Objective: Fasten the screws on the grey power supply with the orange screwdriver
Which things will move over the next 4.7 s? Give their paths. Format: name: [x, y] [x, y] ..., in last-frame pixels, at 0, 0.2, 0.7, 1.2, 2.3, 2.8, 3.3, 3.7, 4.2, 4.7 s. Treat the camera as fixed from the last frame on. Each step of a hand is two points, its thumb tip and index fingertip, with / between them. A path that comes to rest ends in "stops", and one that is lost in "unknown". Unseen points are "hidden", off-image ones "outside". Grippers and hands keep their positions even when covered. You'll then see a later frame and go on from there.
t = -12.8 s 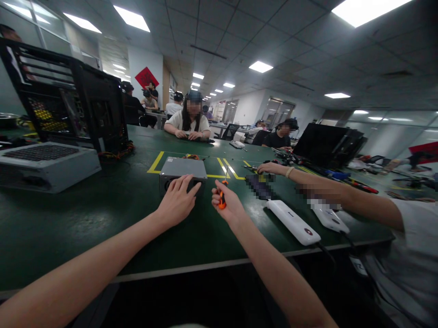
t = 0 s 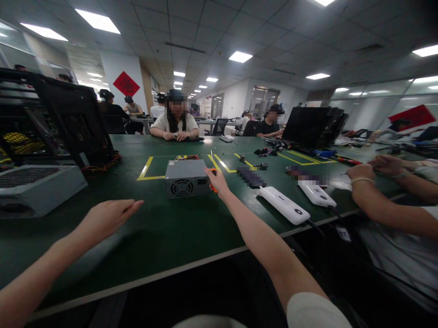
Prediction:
orange and black screwdriver: [214, 179] [213, 180] [208, 176] hidden [206, 210] [209, 213] [207, 212] [214, 210] [218, 222] [215, 227]

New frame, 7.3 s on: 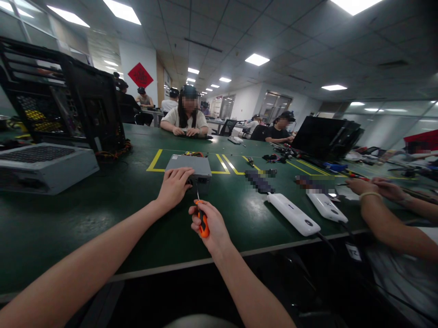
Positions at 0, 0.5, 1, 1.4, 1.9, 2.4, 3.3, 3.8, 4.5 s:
orange and black screwdriver: [203, 220] [202, 217] [202, 219] [206, 221] [204, 225] [205, 223] [202, 214] [215, 219] [226, 216]
left hand: [189, 184]/[196, 172] [189, 183]/[195, 172] [191, 183]/[195, 171] [193, 177]/[195, 185] [196, 177]/[199, 183] [196, 178]/[200, 188] [200, 185]/[203, 192] [195, 183]/[200, 190] [194, 188]/[196, 189]
right hand: [198, 202]/[199, 202] [198, 202]/[198, 199] [198, 203]/[198, 201] [203, 204]/[202, 202] [199, 206]/[198, 206] [201, 206]/[200, 205] [198, 200]/[198, 198] [209, 201]/[209, 200] [224, 201]/[223, 200]

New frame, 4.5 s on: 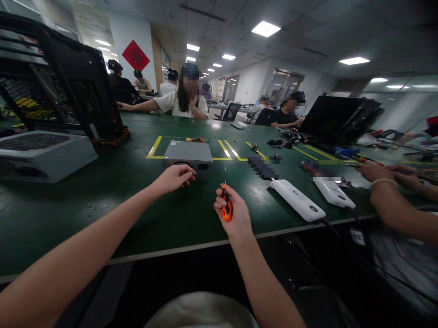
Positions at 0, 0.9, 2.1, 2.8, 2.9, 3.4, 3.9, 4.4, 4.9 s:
orange and black screwdriver: [227, 203] [241, 205] [234, 211] [229, 197] [235, 200] [237, 204] [230, 210] [212, 217] [205, 209]
small screw: hidden hidden hidden [206, 169] [202, 165] [201, 171] [198, 178] [196, 175] hidden
left hand: [193, 175]/[196, 175] [213, 197]/[216, 196] [216, 203]/[217, 204] [203, 171]/[203, 169] [200, 167]/[200, 164] [198, 170]/[201, 158] [197, 179]/[203, 165] [197, 173]/[199, 163] [199, 181]/[200, 177]
right hand: [225, 187]/[224, 187] [242, 190]/[240, 187] [234, 196]/[234, 195] [230, 201]/[227, 188] [232, 203]/[231, 189] [234, 207]/[229, 198] [230, 214]/[219, 200] [208, 209]/[206, 202] [202, 199]/[204, 196]

